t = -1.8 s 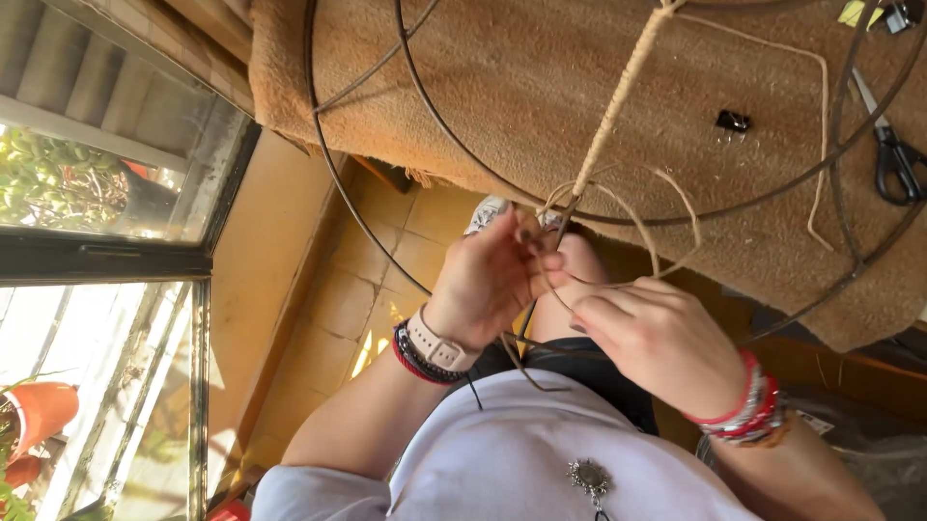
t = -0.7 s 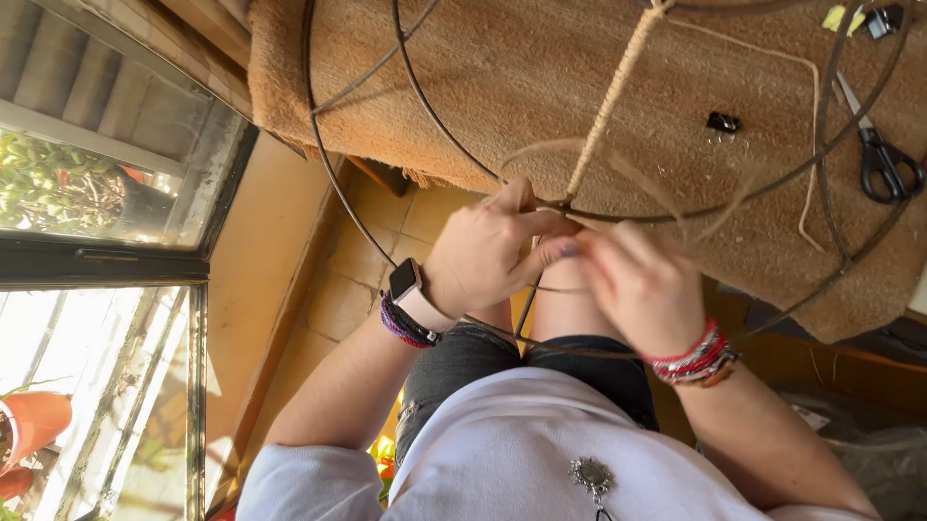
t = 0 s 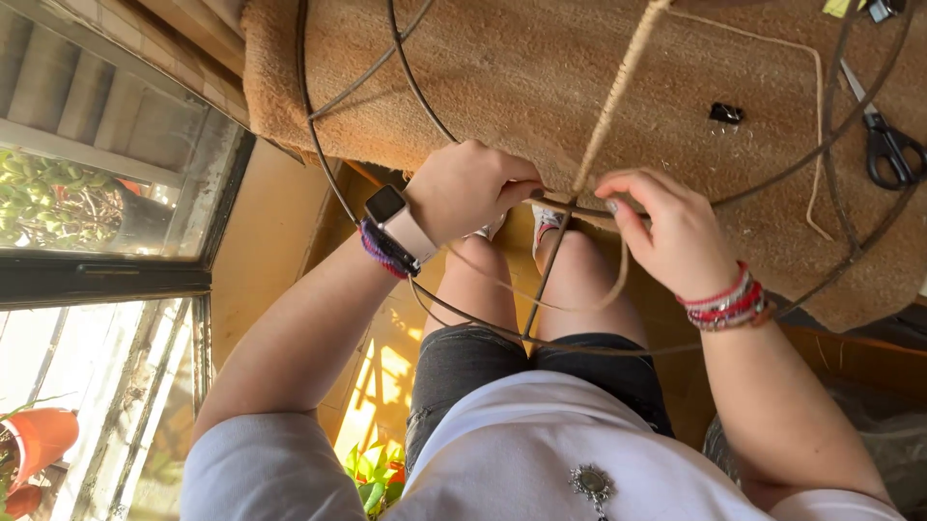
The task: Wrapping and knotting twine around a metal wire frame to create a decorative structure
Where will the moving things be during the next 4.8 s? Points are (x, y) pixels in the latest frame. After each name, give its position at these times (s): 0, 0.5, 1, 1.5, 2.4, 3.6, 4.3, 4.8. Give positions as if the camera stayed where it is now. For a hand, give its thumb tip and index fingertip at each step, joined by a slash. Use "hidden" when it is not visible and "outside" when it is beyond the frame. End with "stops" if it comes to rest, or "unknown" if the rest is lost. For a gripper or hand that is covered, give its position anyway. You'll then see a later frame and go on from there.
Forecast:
beige twine strand: (601, 214) (597, 190) (620, 308) (651, 296) (622, 132) (689, 310) (586, 311) (592, 288)
left hand: (534, 183)/(531, 189) (585, 124)/(597, 90) (519, 201)/(526, 221) (550, 259)/(510, 259) (576, 173)/(572, 160) (539, 219)/(549, 206) (573, 145)/(564, 125) (516, 221)/(535, 236)
right hand: (623, 203)/(603, 194) (617, 198)/(611, 198) (677, 326)/(687, 320) (723, 319)/(715, 297) (595, 197)/(579, 194) unknown

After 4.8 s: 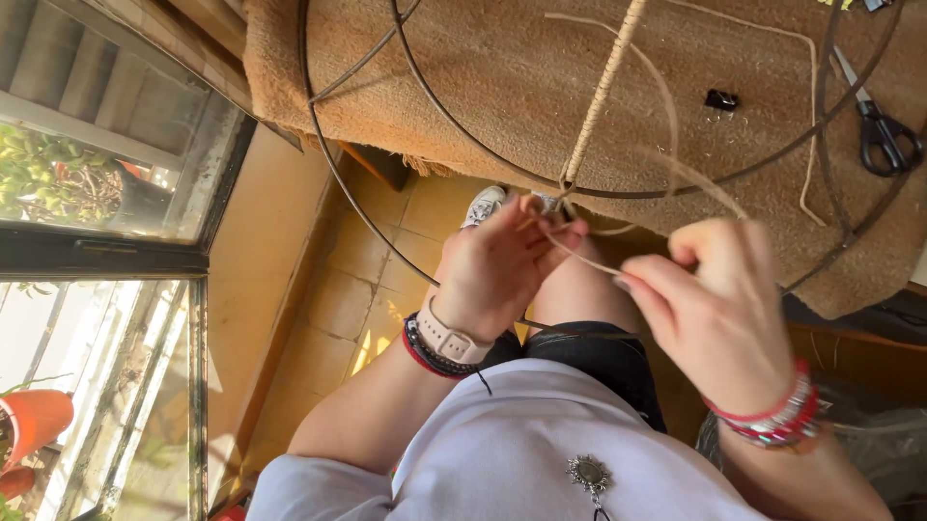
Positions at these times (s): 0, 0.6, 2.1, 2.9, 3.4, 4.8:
beige twine strand: (594, 265) (664, 306) (516, 146) (653, 250) (586, 163) (464, 252)
left hand: (519, 198)/(538, 213) (547, 222)/(549, 211) (439, 124)/(426, 124) (473, 208)/(465, 201) (574, 199)/(576, 218) (320, 183)/(323, 222)
right hand: (630, 272)/(637, 274) (769, 286)/(799, 258) (615, 232)/(589, 262) (645, 228)/(609, 242) (582, 205)/(592, 226) (576, 217)/(555, 202)

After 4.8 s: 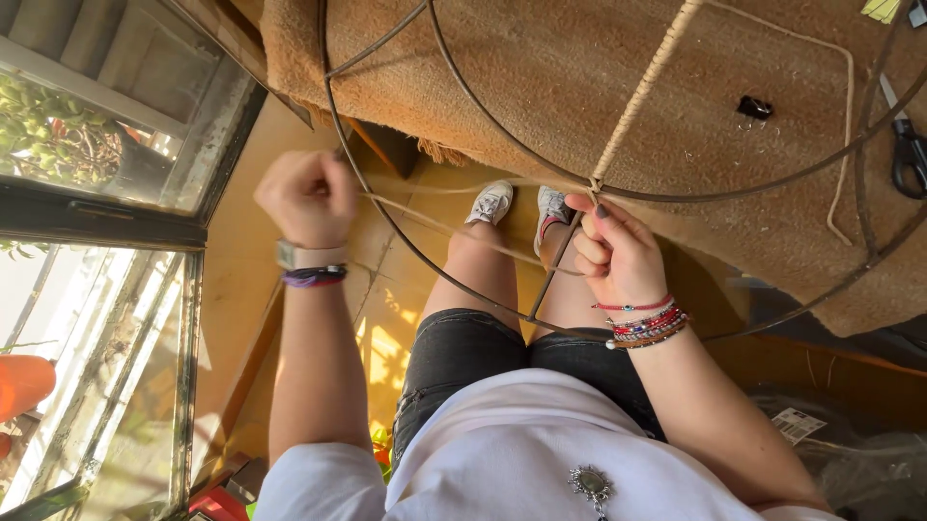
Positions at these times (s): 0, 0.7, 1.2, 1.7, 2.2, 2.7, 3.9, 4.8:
beige twine strand: (478, 239) (585, 194) (584, 334) (489, 238) (590, 322) (559, 287) (505, 210) (506, 280)
left hand: (335, 156)/(334, 198) (584, 185)/(586, 192) (539, 242)/(525, 256) (348, 125)/(347, 186) (481, 217)/(489, 178) (559, 194)/(565, 192) (450, 144)/(441, 176) (450, 207)/(467, 193)
right hand: (595, 212)/(573, 195) (589, 220)/(595, 213) (609, 213)/(587, 189) (604, 205)/(582, 203) (611, 208)/(594, 206) (583, 216)/(586, 207) (599, 214)/(574, 217) (595, 212)/(571, 213)

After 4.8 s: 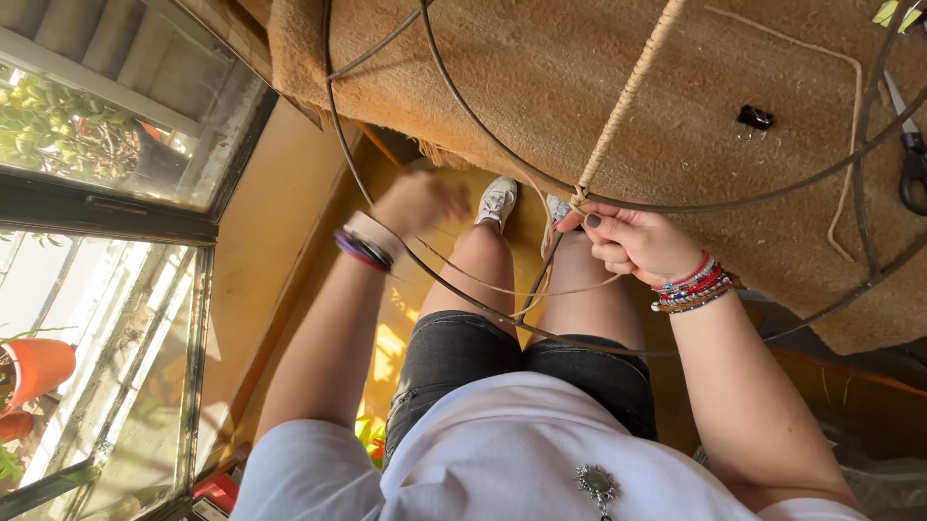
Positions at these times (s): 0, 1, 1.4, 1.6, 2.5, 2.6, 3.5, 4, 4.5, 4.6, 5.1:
beige twine strand: (500, 289) (618, 420) (597, 281) (506, 245) (505, 252) (516, 301) (570, 311) (576, 237) (512, 218) (497, 221) (526, 285)
left hand: (449, 216)/(466, 203) (570, 202)/(574, 201) (584, 312)/(569, 308) (452, 193)/(453, 217) (487, 155)/(502, 176) (426, 144)/(449, 141) (573, 198)/(569, 201) (544, 297)/(516, 293) (434, 131)/(420, 168) (416, 136)/(404, 173) (464, 165)/(444, 114)
right hand: (589, 225)/(564, 226) (583, 205)/(590, 225) (604, 236)/(564, 225) (595, 239)/(569, 224) (593, 236)/(570, 230) (593, 237)/(570, 232) (589, 215)/(595, 206) (600, 240)/(568, 223) (586, 230)/(564, 226) stops

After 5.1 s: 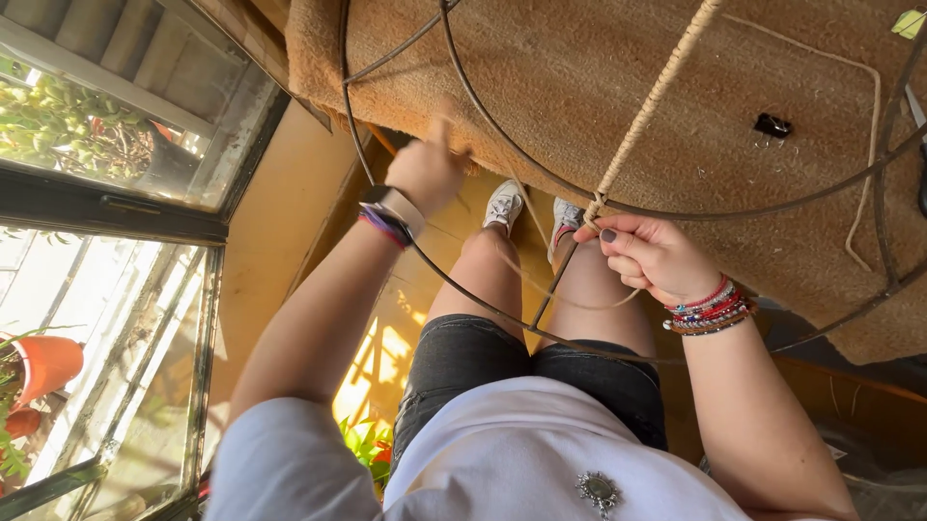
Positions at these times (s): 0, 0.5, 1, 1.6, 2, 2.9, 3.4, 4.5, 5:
beige twine strand: (536, 287) (639, 275) (609, 306) (613, 314) (623, 311) (520, 322) (527, 350) (487, 325) (610, 378)
left hand: (476, 166)/(457, 115) (588, 286)/(594, 278) (607, 285)/(609, 283) (610, 289)/(605, 289) (624, 288)/(620, 287) (404, 276)/(368, 293) (519, 353)/(530, 361) (472, 342)/(457, 339) (535, 277)/(538, 258)
right hand: (603, 236)/(581, 230) (661, 278)/(636, 271) (620, 315)/(601, 317) (612, 327)/(619, 318) (626, 321)/(628, 324) (633, 297)/(619, 303) (543, 299)/(531, 299) (512, 301)/(510, 299) (617, 301)/(594, 296)

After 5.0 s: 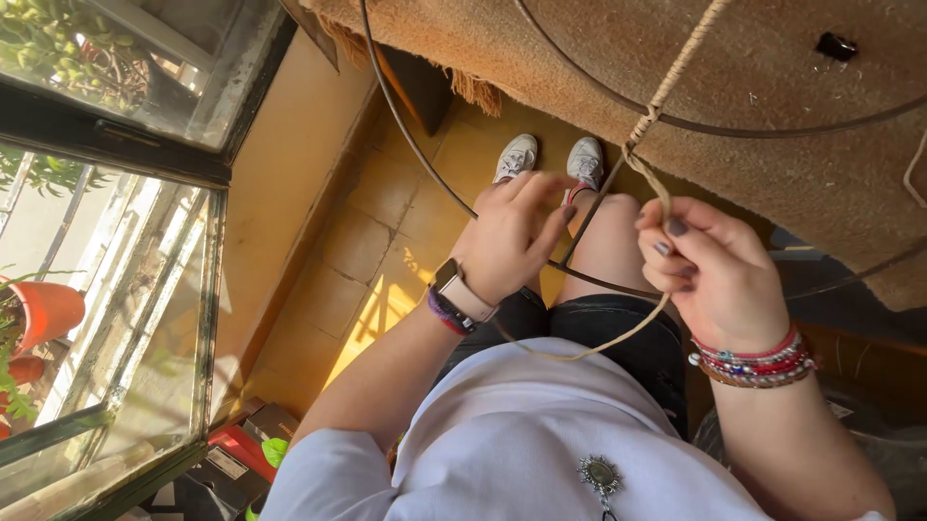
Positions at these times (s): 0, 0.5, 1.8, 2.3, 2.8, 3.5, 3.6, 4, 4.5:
beige twine strand: (652, 311) (627, 293) (649, 310) (649, 215) (580, 265) (612, 181) (637, 199) (542, 196) (605, 264)
left hand: (570, 209)/(574, 190) (617, 166)/(634, 149) (612, 145)/(640, 147) (636, 228)/(622, 241) (481, 127)/(473, 116) (605, 182)/(594, 183) (632, 229)/(613, 233) (444, 80)/(453, 108) (627, 157)/(644, 152)
right hand: (664, 230)/(638, 225) (617, 205)/(585, 212) (643, 147)/(660, 169) (645, 174)/(601, 177) (631, 168)/(604, 160) (635, 196)/(633, 182) (652, 203)/(616, 197) (632, 175)/(610, 180) (622, 161)/(622, 163)

